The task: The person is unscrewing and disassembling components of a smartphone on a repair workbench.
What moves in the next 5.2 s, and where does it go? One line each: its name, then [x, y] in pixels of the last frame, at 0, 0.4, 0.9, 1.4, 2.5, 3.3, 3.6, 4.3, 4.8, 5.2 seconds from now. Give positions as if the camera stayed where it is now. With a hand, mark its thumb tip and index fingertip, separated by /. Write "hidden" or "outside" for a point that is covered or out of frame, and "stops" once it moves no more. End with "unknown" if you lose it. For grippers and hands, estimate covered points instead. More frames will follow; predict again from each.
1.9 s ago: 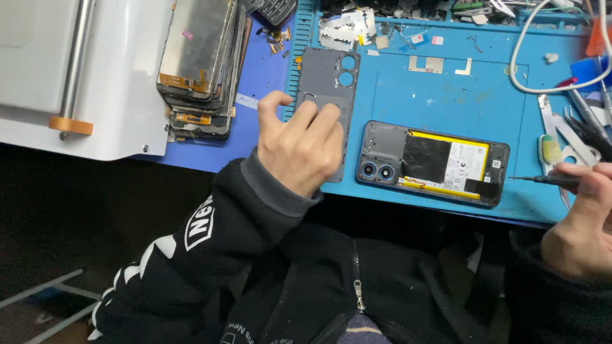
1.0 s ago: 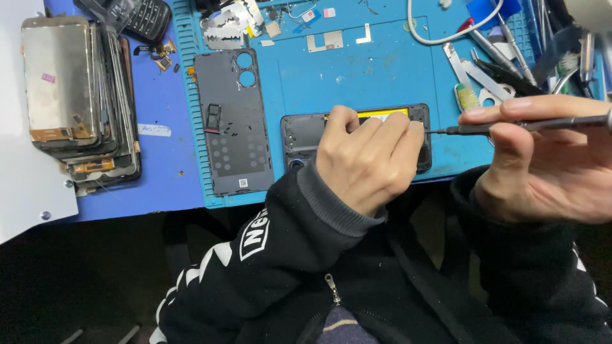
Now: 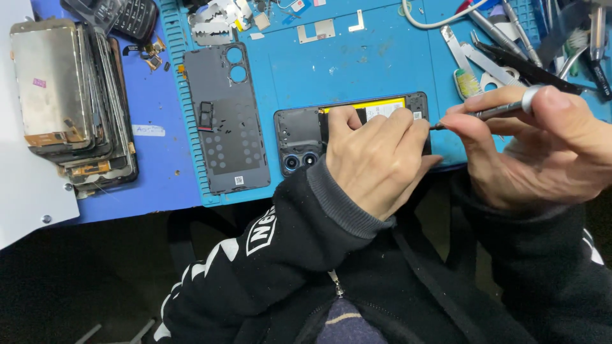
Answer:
precision screwdriver with silver cap: [492, 113] [487, 120] [479, 111] [490, 119] [452, 130] [478, 111] [482, 105] [539, 96] [521, 108] [494, 102]
left hand: [432, 157]/[420, 132] [430, 164]/[423, 127] [434, 171]/[421, 129] [198, 164]/[185, 153] [216, 152]/[214, 164] [398, 136]/[394, 131] [399, 139]/[397, 131] [410, 134]/[412, 121] [417, 126]/[425, 113] [416, 116]/[418, 107]
right hand: [462, 114]/[542, 87] [453, 127]/[505, 87] [472, 132]/[532, 84] [481, 116]/[472, 120] [446, 138]/[504, 98] [446, 114]/[536, 80] [456, 103]/[545, 74] [503, 91]/[547, 75] [494, 114]/[583, 75] [475, 113]/[556, 81]

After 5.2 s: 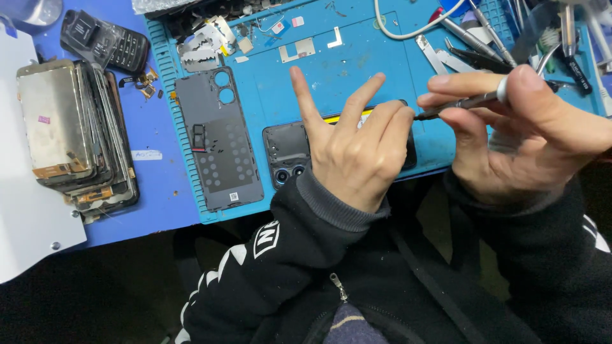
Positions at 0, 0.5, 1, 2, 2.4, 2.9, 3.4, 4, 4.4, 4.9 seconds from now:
precision screwdriver with silver cap: [466, 103] [458, 108] [448, 111] [471, 108] [434, 124] [448, 111] [442, 111] [455, 103] [489, 110] [454, 107]
left hand: [399, 121]/[401, 113] [419, 148]/[403, 130] [379, 169]/[365, 129] [201, 170]/[203, 169] [207, 174]/[205, 178] [274, 173]/[260, 182] [364, 158]/[383, 134] [388, 146]/[383, 139] [405, 138]/[399, 128] [410, 152]/[402, 132]
right hand: [451, 115]/[516, 81] [439, 116]/[516, 80] [436, 111]/[501, 81] [492, 118]/[474, 108] [439, 121]/[481, 95] [432, 113]/[511, 81] [436, 111]/[490, 87] [433, 102]/[516, 69] [465, 101]/[598, 84] [429, 116]/[520, 88]

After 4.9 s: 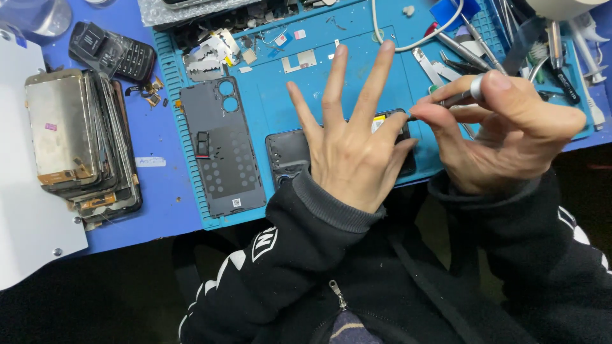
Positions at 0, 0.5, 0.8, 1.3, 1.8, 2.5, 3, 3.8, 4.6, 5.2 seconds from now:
precision screwdriver with silver cap: [447, 101] [443, 96] [440, 94] [438, 99] [438, 107] [447, 99] [439, 114] [417, 108] [435, 93] [497, 101]
left hand: [408, 147]/[400, 127] [410, 150]/[399, 127] [409, 152]/[397, 129] [410, 152]/[396, 104] [409, 152]/[394, 122] [176, 192]/[150, 163] [197, 170]/[191, 171] [231, 180]/[219, 189] [373, 178]/[375, 166] [388, 168]/[392, 158]
right hand: [424, 112]/[505, 81] [442, 99]/[490, 73] [429, 111]/[487, 63] [427, 106]/[481, 79] [430, 110]/[482, 86] [442, 111]/[446, 103] [452, 102]/[433, 103] [417, 107]/[461, 77] [421, 93]/[483, 61] [486, 111]/[544, 70]

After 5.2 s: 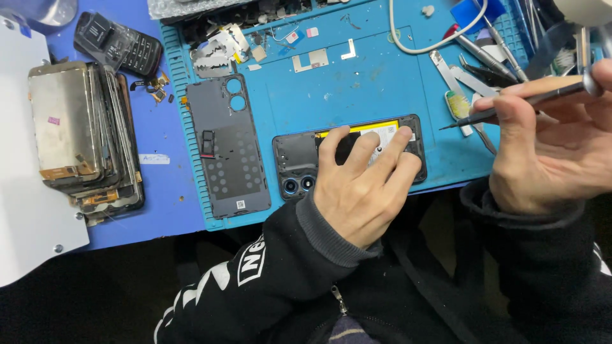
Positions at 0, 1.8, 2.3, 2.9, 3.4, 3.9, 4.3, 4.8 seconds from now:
precision screwdriver with silver cap: [521, 105] [475, 86] [476, 93] [465, 98] stops
black tweezers: [497, 78] [497, 78] [497, 78] [522, 79] [559, 87] [587, 93] [500, 116] [480, 116]
left hand: [401, 170]/[405, 160] [384, 157]/[382, 165] [388, 147]/[388, 150] [388, 152]/[394, 151] [388, 145]/[386, 148] [389, 143]/[389, 147] [390, 145]/[389, 148] [383, 145]/[387, 145]
right hand: [508, 115]/[578, 77] [489, 82]/[489, 63] [477, 98]/[475, 63] [533, 94]/[531, 59] unknown

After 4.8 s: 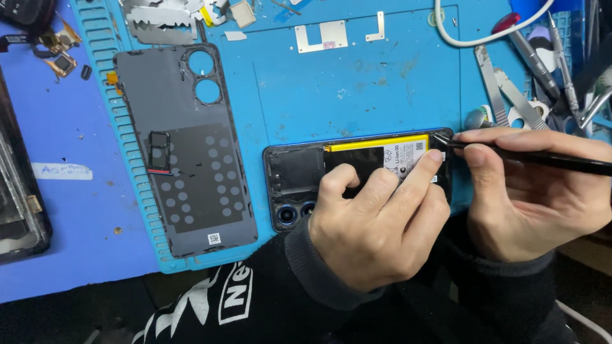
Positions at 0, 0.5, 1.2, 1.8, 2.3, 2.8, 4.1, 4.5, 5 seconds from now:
black tweezers: [535, 158] [530, 160] [520, 178] [518, 159] [521, 180] [515, 161] [550, 139] [530, 167] outside
left hand: [419, 194]/[422, 191] [419, 196]/[425, 191] [421, 199]/[416, 193] [417, 199]/[409, 194] [419, 198]/[413, 193] [419, 196]/[414, 192] [423, 202]/[424, 198] [425, 209]/[423, 208] [430, 221]/[436, 216]
right hand: [476, 148]/[509, 143] [475, 149]/[510, 146] [459, 149]/[486, 147] [467, 128]/[482, 134] [467, 151]/[475, 144] [466, 134]/[478, 140] [530, 126]/[556, 124] [463, 124]/[497, 117] [603, 107]/[603, 94]

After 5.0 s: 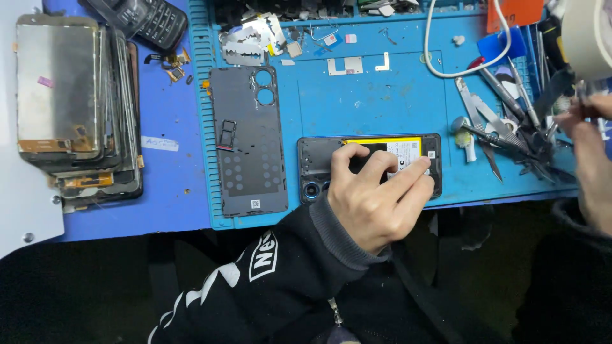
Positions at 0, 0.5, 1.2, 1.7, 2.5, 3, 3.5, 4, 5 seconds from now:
precision screwdriver with silver cap: [502, 142] [503, 155] [504, 176] [495, 183] [527, 174] [535, 171] [526, 164] [516, 171] [463, 169]
black tweezers: [583, 103] [568, 108] [537, 119] stops
left hand: [419, 185]/[422, 180] [391, 182]/[413, 165] [415, 193]/[410, 188] [419, 195]/[411, 192] [424, 169]/[420, 165] [433, 171]/[427, 168] [430, 170]/[423, 166] [420, 167]/[414, 163] [408, 189]/[395, 178]

